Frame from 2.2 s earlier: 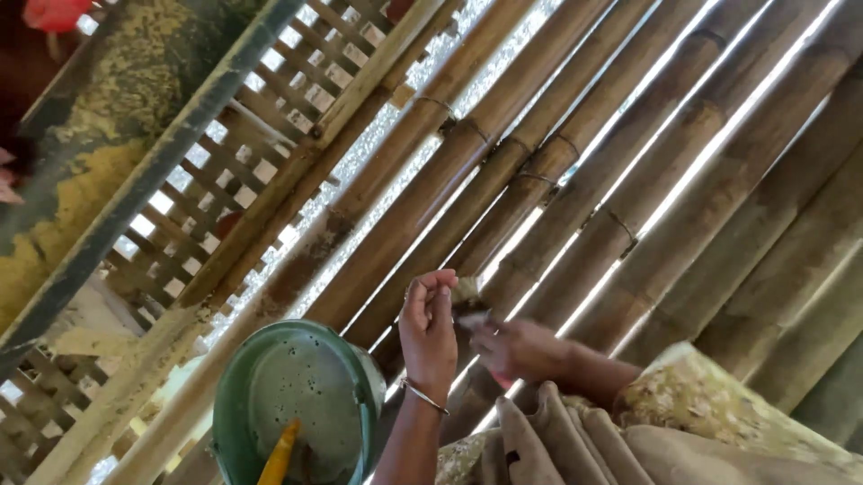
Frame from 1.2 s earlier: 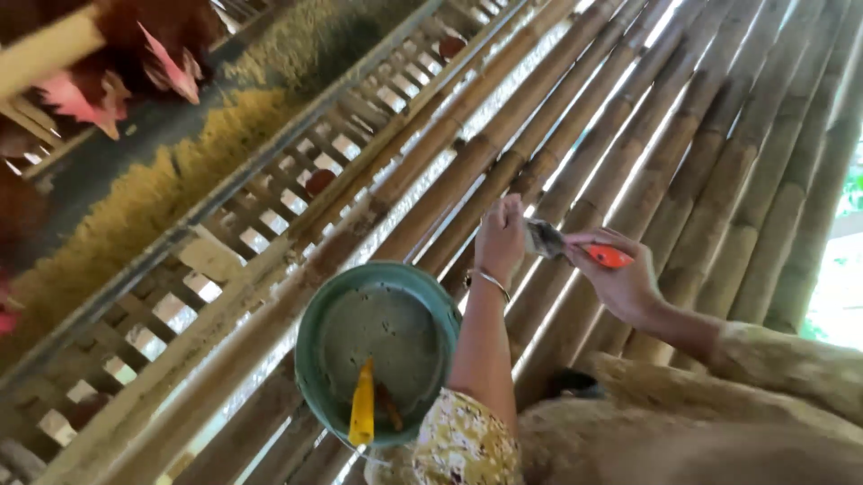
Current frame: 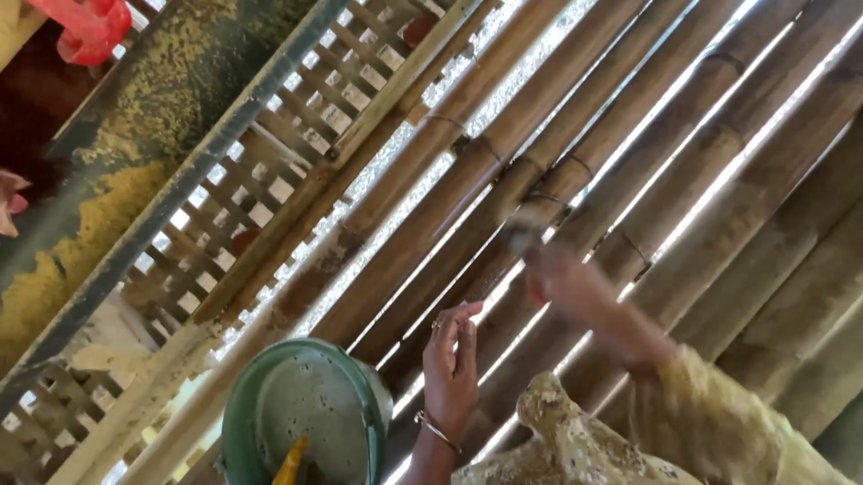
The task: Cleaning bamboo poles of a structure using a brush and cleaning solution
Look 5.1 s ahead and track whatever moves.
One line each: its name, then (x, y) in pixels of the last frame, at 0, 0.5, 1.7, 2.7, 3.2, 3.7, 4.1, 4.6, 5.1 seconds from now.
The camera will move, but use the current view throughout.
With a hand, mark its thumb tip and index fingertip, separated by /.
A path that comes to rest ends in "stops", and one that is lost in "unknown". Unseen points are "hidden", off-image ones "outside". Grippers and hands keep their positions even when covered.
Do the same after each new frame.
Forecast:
paintbrush with orange-red handle: (530, 253) (505, 250) (484, 290) (468, 370) (498, 330) (506, 319) (504, 309) (569, 236) (515, 241)
left hand: (468, 322)/(482, 308) (448, 330)/(464, 315) (372, 376)/(396, 356) (387, 375)/(409, 361) (442, 353)/(456, 334) (480, 323)/(489, 305) (471, 316)/(483, 302) (503, 281)/(515, 273) (447, 284)/(462, 270)
right hand: (527, 280)/(524, 284) (507, 261)/(510, 262) (491, 293)/(489, 299) (484, 435)/(474, 371) (521, 317)/(516, 332) (510, 334)/(510, 319) (517, 323)/(511, 321) (551, 255)/(558, 247) (498, 241)/(509, 245)

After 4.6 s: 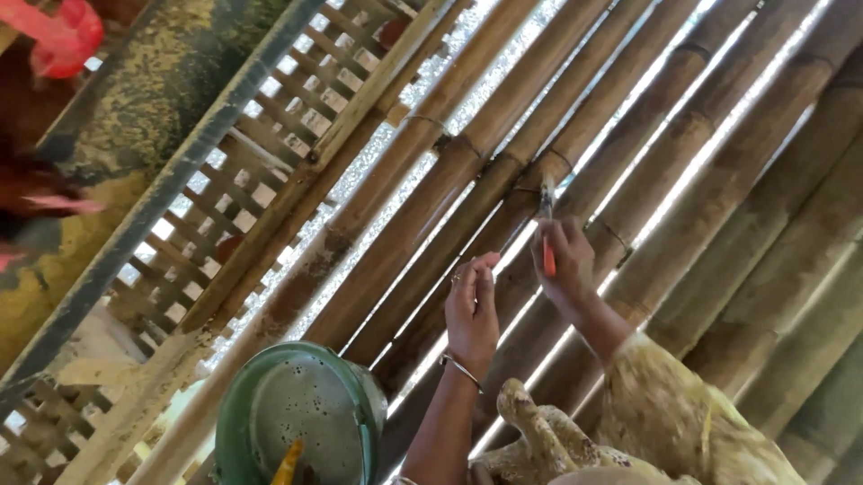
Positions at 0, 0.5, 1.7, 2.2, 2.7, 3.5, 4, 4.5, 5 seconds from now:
paintbrush with orange-red handle: (547, 226) (497, 234) (460, 287) (272, 414) (372, 374) (456, 350) (497, 293) (492, 275) (445, 315)
left hand: (484, 271)/(495, 263) (429, 277)/(443, 263) (368, 370)/(336, 338) (372, 418)/(358, 387) (362, 443)/(347, 423) (360, 403)/(337, 375) (359, 400)/(346, 376) (357, 399)/(346, 373) (347, 397)/(338, 374)
right hand: (532, 245)/(538, 237) (481, 235)/(491, 238) (465, 313)/(447, 299) (278, 427)/(279, 421) (367, 384)/(366, 377) (448, 354)/(442, 347) (502, 328)/(499, 319) (491, 309)/(488, 294) (453, 353)/(453, 342)

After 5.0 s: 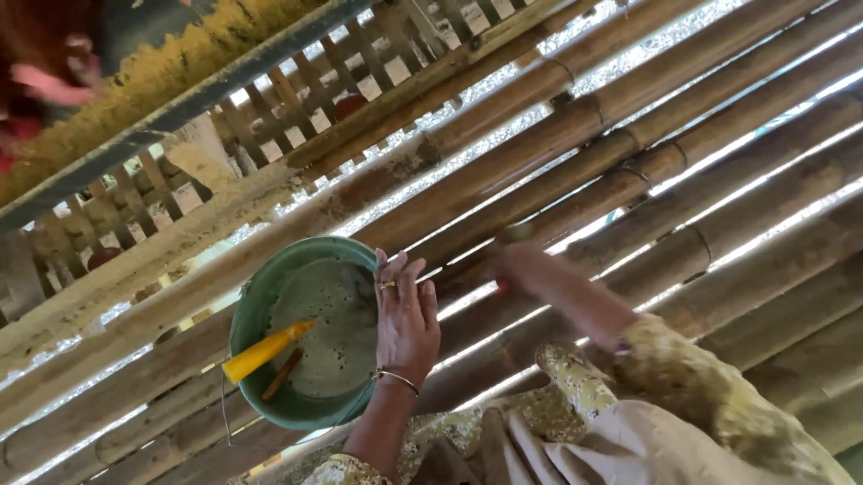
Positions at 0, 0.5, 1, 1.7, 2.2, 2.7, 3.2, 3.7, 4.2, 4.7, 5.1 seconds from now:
paintbrush with orange-red handle: (506, 263) (432, 293) (468, 271) (452, 352) (458, 347) (460, 343) (462, 329) (468, 327) (541, 281) (565, 281) (477, 331)
left hand: (426, 286)/(423, 263) (398, 290)/(403, 258) (396, 288)/(401, 258) (401, 285)/(405, 259) (403, 284)/(406, 259) (402, 286)/(406, 261) (404, 285)/(408, 261) (403, 285)/(408, 261) (401, 286)/(405, 261) (406, 281)/(409, 259) (412, 282)/(414, 261)
right hand: (501, 300)/(503, 291) (425, 306)/(447, 301) (467, 290)/(464, 287) (463, 364)/(465, 364) (464, 341)/(462, 341) (452, 347)/(458, 353) (459, 343)/(460, 334) (459, 341)/(461, 339) (536, 289)/(528, 289) (556, 292)/(543, 293) (478, 322)/(470, 317)

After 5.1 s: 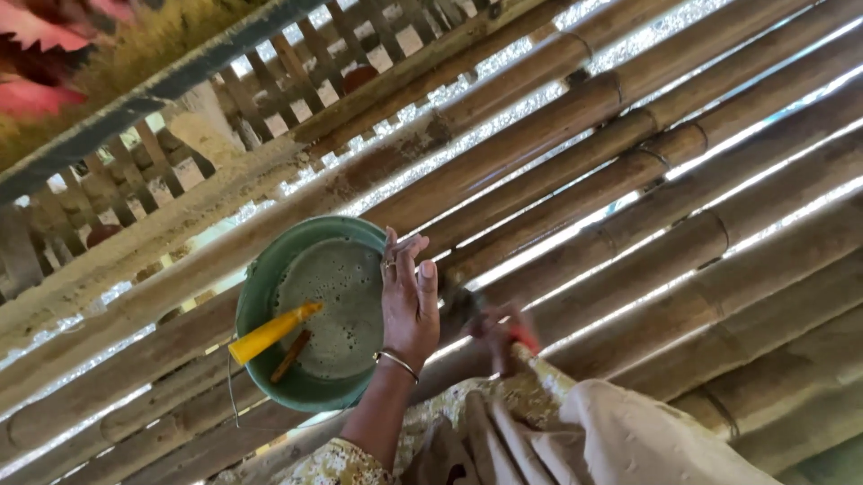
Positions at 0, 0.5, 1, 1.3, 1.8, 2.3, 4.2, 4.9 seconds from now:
paintbrush with orange-red handle: (488, 317) (509, 268) (484, 241) (457, 233) (439, 268) (466, 323) (501, 303) (536, 293)
left hand: (430, 266)/(430, 243) (426, 267)/(428, 244) (412, 267)/(417, 239) (401, 270)/(415, 239) (398, 268)/(420, 245) (405, 264)/(424, 244) (436, 257)/(436, 243) (507, 282)/(483, 261)
right hand: (489, 308)/(481, 302) (509, 282)/(499, 274) (461, 266)/(458, 259) (458, 257)/(466, 250) (438, 283)/(434, 281) (476, 338)/(487, 346) (498, 316)/(499, 309) (549, 312)/(542, 298)

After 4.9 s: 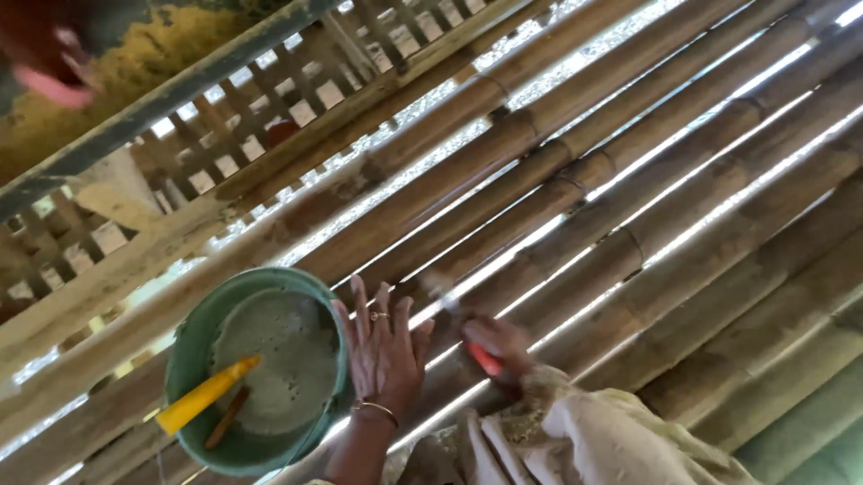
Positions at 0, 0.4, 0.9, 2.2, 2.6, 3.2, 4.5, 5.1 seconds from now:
paintbrush with orange-red handle: (461, 326) (497, 333) (539, 311) (325, 296) (303, 332) (482, 277) (606, 257) (600, 260)
green plastic bucket: (259, 370) (259, 370) (259, 370) (260, 331) (290, 323) (371, 284) (399, 275) (401, 277)
left hand: (428, 320)/(408, 301) (484, 323)/(482, 304) (555, 306)/(550, 289) (351, 338)/(336, 328) (364, 363)/(366, 367) (429, 340)/(442, 309) (487, 325)/(464, 308) (490, 322)/(469, 313)
right hand: (474, 343)/(467, 329) (509, 339)/(515, 349) (543, 320)/(552, 307) (333, 316)/(327, 304) (311, 324)/(301, 319) (471, 297)/(475, 282) (598, 270)/(598, 276) (599, 276)/(616, 266)

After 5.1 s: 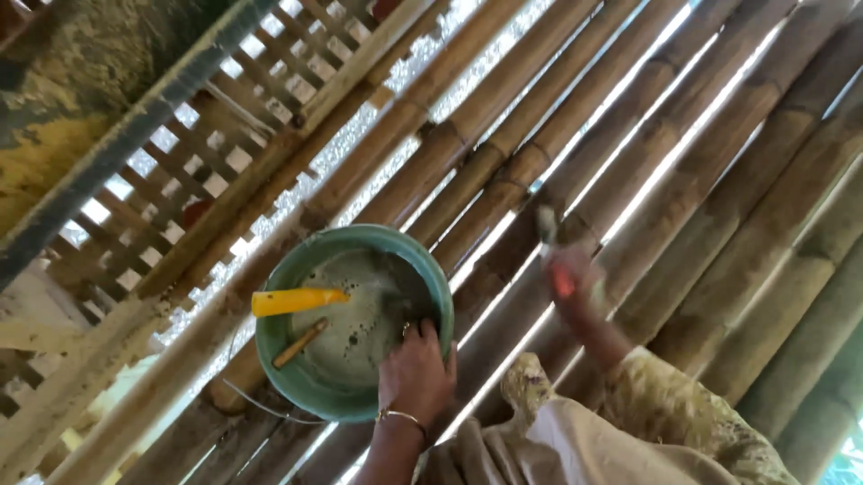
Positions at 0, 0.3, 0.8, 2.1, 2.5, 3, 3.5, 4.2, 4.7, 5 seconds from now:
paintbrush with orange-red handle: (554, 252) (557, 253) (545, 219) (545, 263) (568, 251) (566, 212) (579, 220) (574, 182) (514, 247) (551, 240)
green plastic bucket: (353, 323) (353, 321) (352, 322) (358, 302) stops
left hand: (455, 345)/(434, 340) (455, 346)/(431, 334) (439, 314)/(429, 330) (462, 268)/(436, 222) (438, 290)/(434, 225) (447, 284)/(435, 223) (448, 281)/(434, 224) (472, 259)/(438, 216) stops
right hand: (557, 267)/(569, 255) (557, 268)/(553, 265) (538, 233)/(535, 252) (544, 275)/(550, 261) (562, 255)/(571, 247) (558, 229)/(561, 218) (580, 218)/(581, 220) (567, 181)/(573, 195) (524, 236)/(522, 247) (550, 264)/(553, 245)

